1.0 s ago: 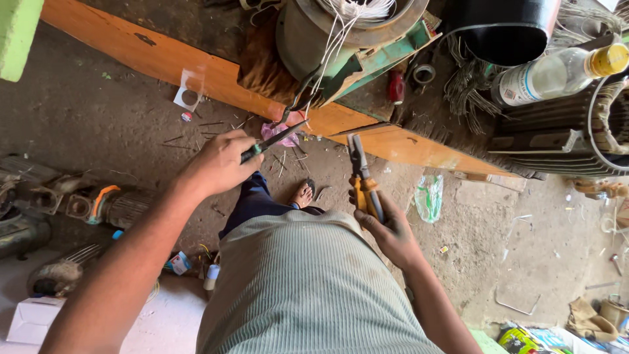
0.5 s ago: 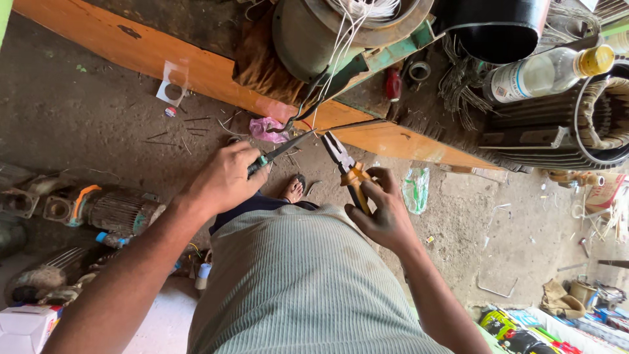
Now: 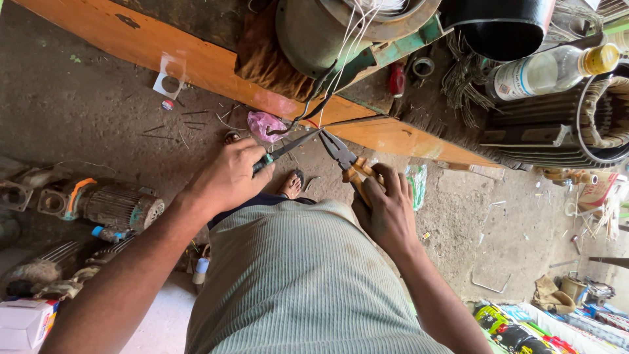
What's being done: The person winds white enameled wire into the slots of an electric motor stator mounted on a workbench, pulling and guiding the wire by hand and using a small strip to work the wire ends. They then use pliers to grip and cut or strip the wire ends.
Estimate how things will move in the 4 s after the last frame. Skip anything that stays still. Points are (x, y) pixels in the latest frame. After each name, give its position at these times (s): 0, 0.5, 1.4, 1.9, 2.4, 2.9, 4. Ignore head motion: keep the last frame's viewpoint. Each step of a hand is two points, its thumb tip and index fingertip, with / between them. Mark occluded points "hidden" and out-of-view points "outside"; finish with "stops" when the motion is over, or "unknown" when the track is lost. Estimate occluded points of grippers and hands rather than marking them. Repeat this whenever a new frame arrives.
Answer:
yellow-handled combination pliers: (356, 171) (366, 180) (371, 200) (370, 185) (370, 180) (366, 182) (370, 195)
green-handled needle-nose pliers: (275, 155) (288, 161) (290, 170) stops
white lead wires: (337, 76) (345, 83) (344, 85) (344, 85) (344, 83) (342, 84) (354, 93)
left hand: (271, 167)/(263, 160) (291, 174)/(270, 168) (296, 181)/(272, 185) (294, 181)/(270, 185) (293, 178)/(270, 182) (290, 179)/(267, 181) (291, 179)/(269, 176)
right hand: (356, 198)/(364, 185) (367, 208)/(377, 184) (374, 238)/(370, 212) (373, 216)/(381, 202) (375, 209)/(384, 195) (366, 207)/(376, 202) (380, 229)/(369, 197)

